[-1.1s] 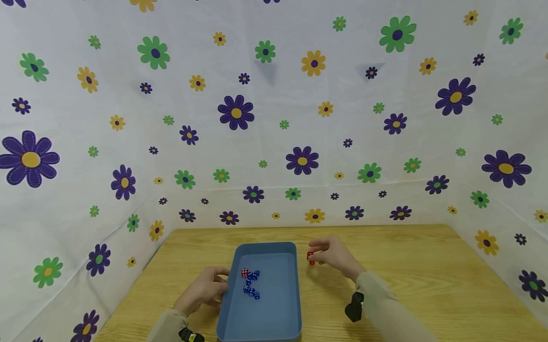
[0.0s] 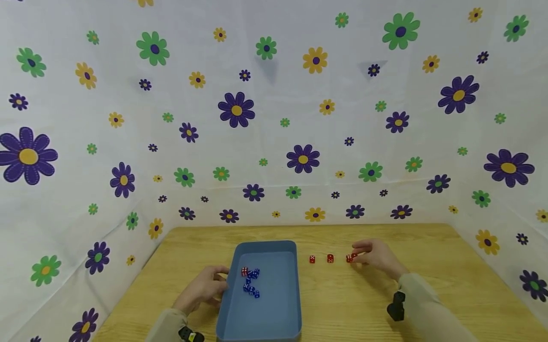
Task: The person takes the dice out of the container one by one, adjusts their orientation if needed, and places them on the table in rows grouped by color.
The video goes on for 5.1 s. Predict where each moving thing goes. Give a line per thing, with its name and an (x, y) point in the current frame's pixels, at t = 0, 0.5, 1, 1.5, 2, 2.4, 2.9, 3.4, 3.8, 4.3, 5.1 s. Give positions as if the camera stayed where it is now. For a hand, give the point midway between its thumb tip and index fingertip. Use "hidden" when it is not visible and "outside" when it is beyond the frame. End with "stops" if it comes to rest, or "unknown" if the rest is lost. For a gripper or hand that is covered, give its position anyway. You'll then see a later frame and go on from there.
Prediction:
red die: (355, 256) (364, 256) stops
right hand: (339, 248) (350, 248) (352, 249) (353, 248) (362, 251) (355, 256) (339, 257) (317, 255) (299, 247) (279, 240) (261, 244)

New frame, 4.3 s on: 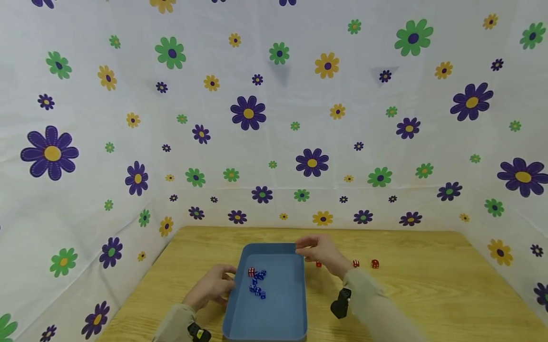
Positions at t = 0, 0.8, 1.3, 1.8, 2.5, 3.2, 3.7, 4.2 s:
red die: (252, 273) (252, 273) (252, 273) (252, 273) (251, 271) (252, 269) (255, 265) (262, 260)
right hand: (286, 242) (269, 246) (258, 249) (251, 252) (244, 259) (244, 261) (247, 258) (254, 254)

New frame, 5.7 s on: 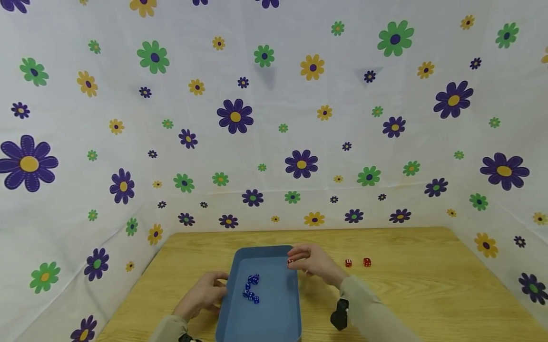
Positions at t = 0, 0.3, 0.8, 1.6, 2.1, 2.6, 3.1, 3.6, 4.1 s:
red die: (290, 261) (301, 264) (319, 267) (353, 269) (376, 264) (385, 260) stops
right hand: (279, 254) (289, 256) (306, 259) (337, 260) (358, 255) (368, 252) (370, 254) (371, 257) (378, 258)

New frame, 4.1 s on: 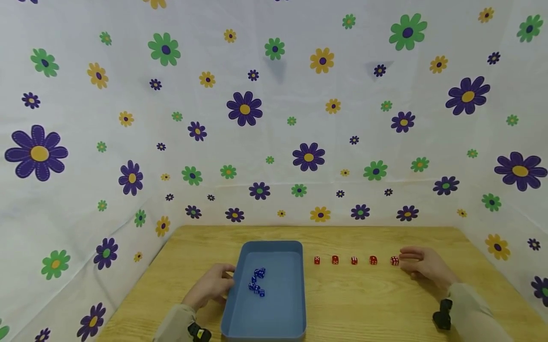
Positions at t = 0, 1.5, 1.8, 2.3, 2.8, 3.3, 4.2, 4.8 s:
right hand: (383, 252) (353, 255) (342, 256) (321, 255) (303, 252) (280, 246) (260, 248) (259, 257)

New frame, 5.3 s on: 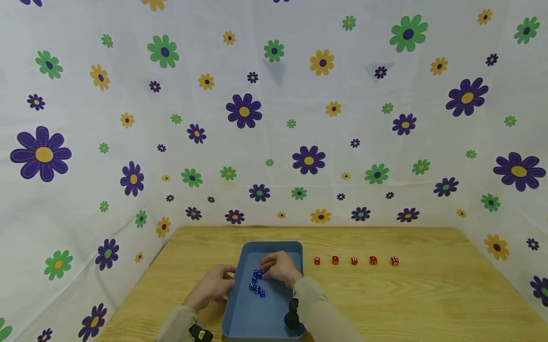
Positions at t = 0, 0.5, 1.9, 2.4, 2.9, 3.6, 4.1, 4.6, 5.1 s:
blue die: (263, 272) (263, 271) (273, 249) (284, 250) (303, 252) (317, 272) (317, 274) stops
right hand: (255, 264) (254, 265) (264, 243) (275, 243) (291, 246) (305, 265) stops

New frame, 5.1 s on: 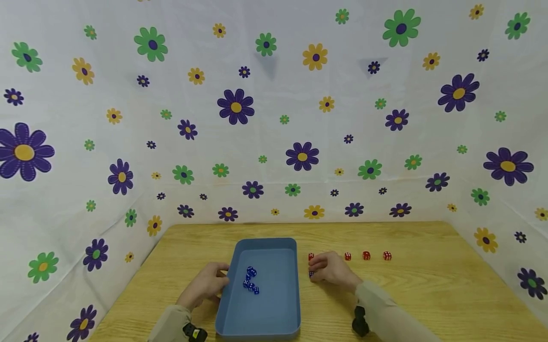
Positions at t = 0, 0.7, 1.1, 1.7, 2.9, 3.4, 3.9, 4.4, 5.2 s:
right hand: (299, 266) (308, 271) (300, 273) (280, 265) (250, 247) (246, 257) (247, 262) stops

